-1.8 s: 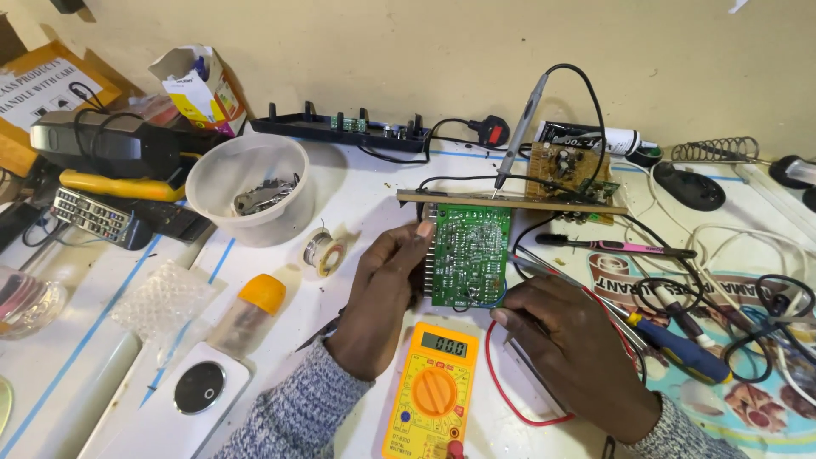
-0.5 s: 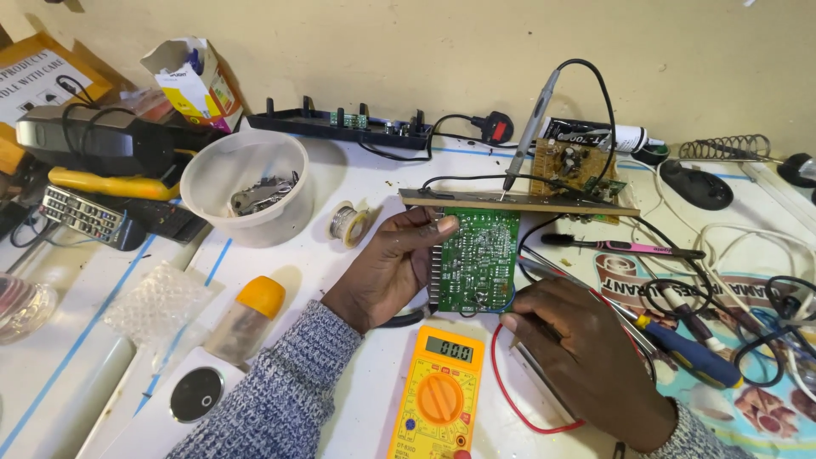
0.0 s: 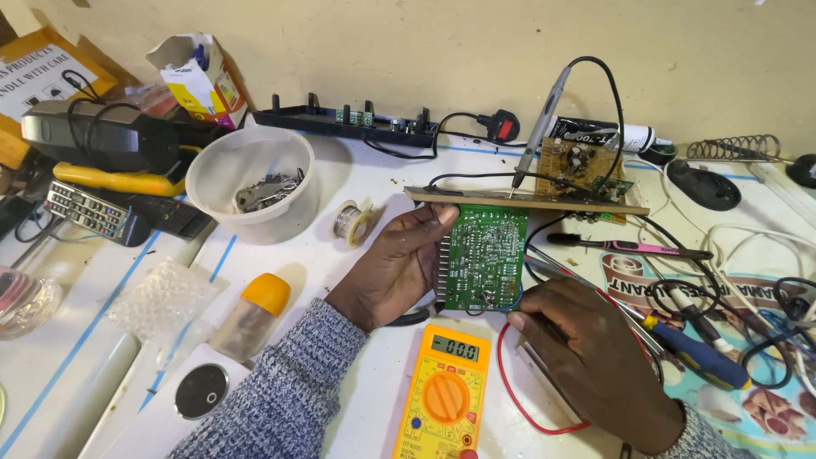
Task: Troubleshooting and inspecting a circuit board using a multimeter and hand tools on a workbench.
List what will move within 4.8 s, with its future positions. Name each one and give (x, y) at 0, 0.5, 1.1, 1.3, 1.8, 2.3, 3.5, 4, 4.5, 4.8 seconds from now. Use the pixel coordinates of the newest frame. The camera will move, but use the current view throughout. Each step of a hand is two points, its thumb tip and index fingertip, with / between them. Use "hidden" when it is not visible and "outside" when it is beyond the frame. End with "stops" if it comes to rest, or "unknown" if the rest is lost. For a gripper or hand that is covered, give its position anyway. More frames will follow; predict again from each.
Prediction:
left hand: (454, 215)/(465, 206) (461, 222)/(468, 213) (461, 222)/(475, 207) (461, 222)/(471, 207) (461, 221)/(472, 206) (462, 222)/(473, 209) (467, 222)/(477, 220) (469, 225)/(491, 215) (469, 224)/(488, 210) (470, 224)/(485, 212)
right hand: (513, 318)/(521, 324) (514, 318)/(522, 325) (514, 319)/(521, 325) (515, 320)/(522, 325) (514, 319)/(521, 326) (518, 320)/(523, 326) (499, 317)/(505, 312) (505, 315)/(508, 317) (506, 315)/(508, 314) (504, 318)/(515, 311)

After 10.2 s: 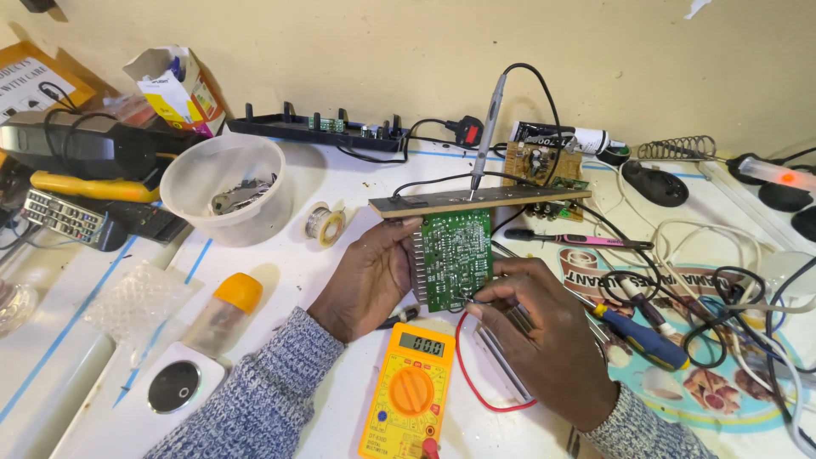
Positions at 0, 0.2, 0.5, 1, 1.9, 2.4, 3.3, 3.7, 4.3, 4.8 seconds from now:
green circuit board with attached dark panel: (455, 246) (455, 245) (450, 246) (447, 251) (445, 251) (445, 253) (440, 265) (441, 264) stops
red-tipped multimeter probe: hidden hidden hidden hidden hidden hidden hidden (604, 259) (656, 287) (792, 263)
left hand: (418, 222)/(430, 214) (417, 220)/(427, 220) (412, 217)/(423, 221) (410, 219)/(427, 222) (412, 218)/(431, 217) (413, 224)/(415, 217) (400, 273)/(391, 259) (423, 293)/(418, 286) (450, 321)/(453, 271) (444, 227)/(453, 206)
right hand: (477, 309)/(483, 300) (479, 307)/(484, 299) (475, 310)/(478, 296) (471, 318)/(475, 303) (472, 319)/(473, 301) (497, 313)/(493, 291) (538, 272)/(526, 265) (606, 280)/(599, 271) (631, 286)/(644, 287) (763, 316)/(722, 283)

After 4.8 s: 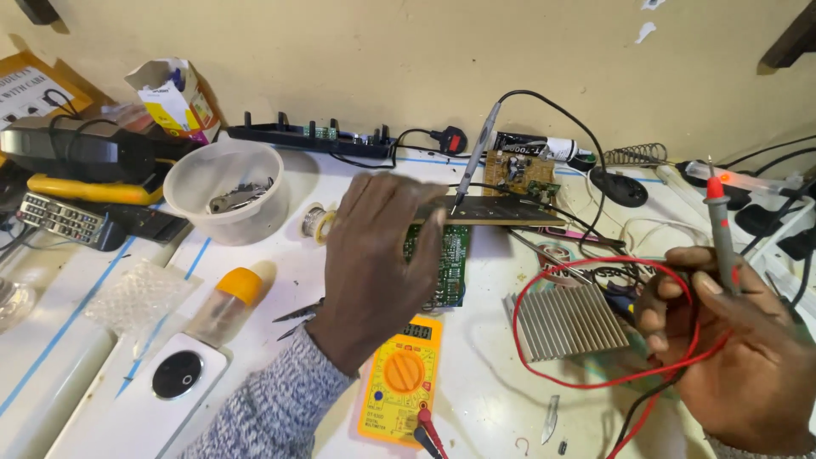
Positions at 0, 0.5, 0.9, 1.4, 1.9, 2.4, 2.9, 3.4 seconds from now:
red-tipped multimeter probe: (723, 242) (661, 284) (610, 316) (620, 330) (607, 347) (594, 355) (616, 344) (525, 397)
left hand: (438, 215)/(446, 197) (389, 225)/(371, 207) (399, 258)/(391, 250) (402, 263)/(393, 250) (354, 234)/(351, 224) (403, 250)/(396, 242) (429, 283)/(398, 237) (546, 392)/(563, 365)
right hand: (704, 288)/(671, 263) (656, 312)/(638, 276) (628, 335)/(589, 290) (593, 310)/(618, 316) (572, 326)/(565, 324) (557, 341)/(549, 313) (581, 323)/(585, 285) (562, 375)/(574, 378)

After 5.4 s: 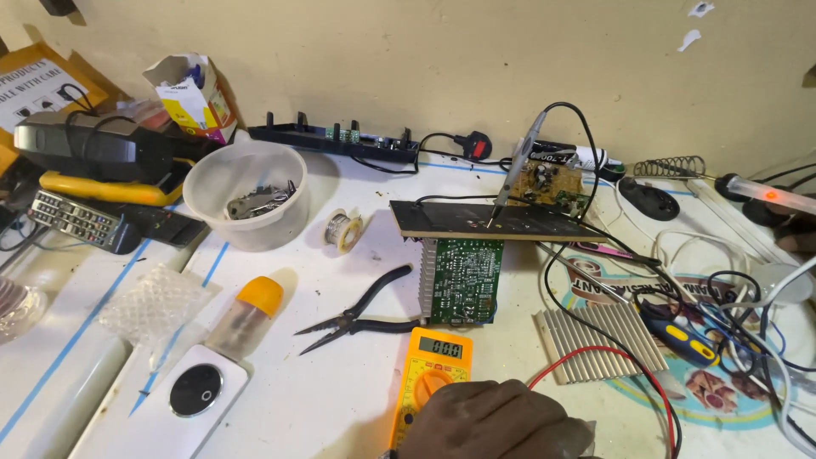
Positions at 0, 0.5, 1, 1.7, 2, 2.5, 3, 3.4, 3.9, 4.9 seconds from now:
red-tipped multimeter probe: hidden hidden (580, 452) (557, 327) (547, 345) (524, 345) (523, 345) (522, 343) (540, 346) (532, 349)
left hand: (589, 447)/(588, 428) (587, 456)/(596, 443) (593, 439)/(593, 413) (425, 270)/(415, 254) (422, 271)/(425, 255) (421, 271)/(425, 262) stops

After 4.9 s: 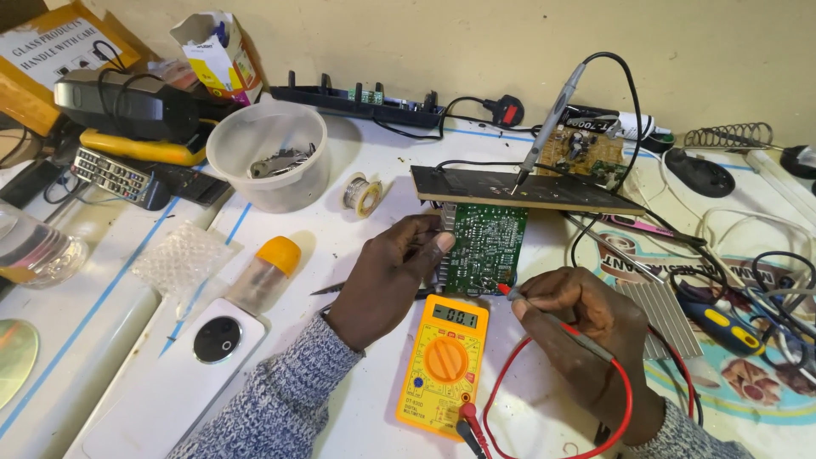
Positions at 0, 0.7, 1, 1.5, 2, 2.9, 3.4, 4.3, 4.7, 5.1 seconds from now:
red-tipped multimeter probe: (557, 324) (562, 333) (552, 328) (552, 328) (558, 328) (527, 348) (528, 346) (525, 346) (529, 359) (542, 359)
left hand: (447, 240)/(451, 232) (447, 240)/(450, 230) (447, 240)/(450, 229) (447, 240)/(449, 228) (447, 240)/(450, 227) (448, 240)/(448, 227) (447, 240)/(450, 228) (471, 264)/(449, 229) (420, 202)/(401, 183) (442, 228)/(440, 222)
right hand: (518, 306)/(539, 317) (523, 314)/(542, 323) (516, 310)/(537, 320) (515, 310)/(535, 322) (522, 310)/(540, 318) (495, 329)/(511, 330) (496, 327)/(513, 326) (494, 325)/(513, 331) (495, 340)/(515, 342) (508, 334)/(505, 318)

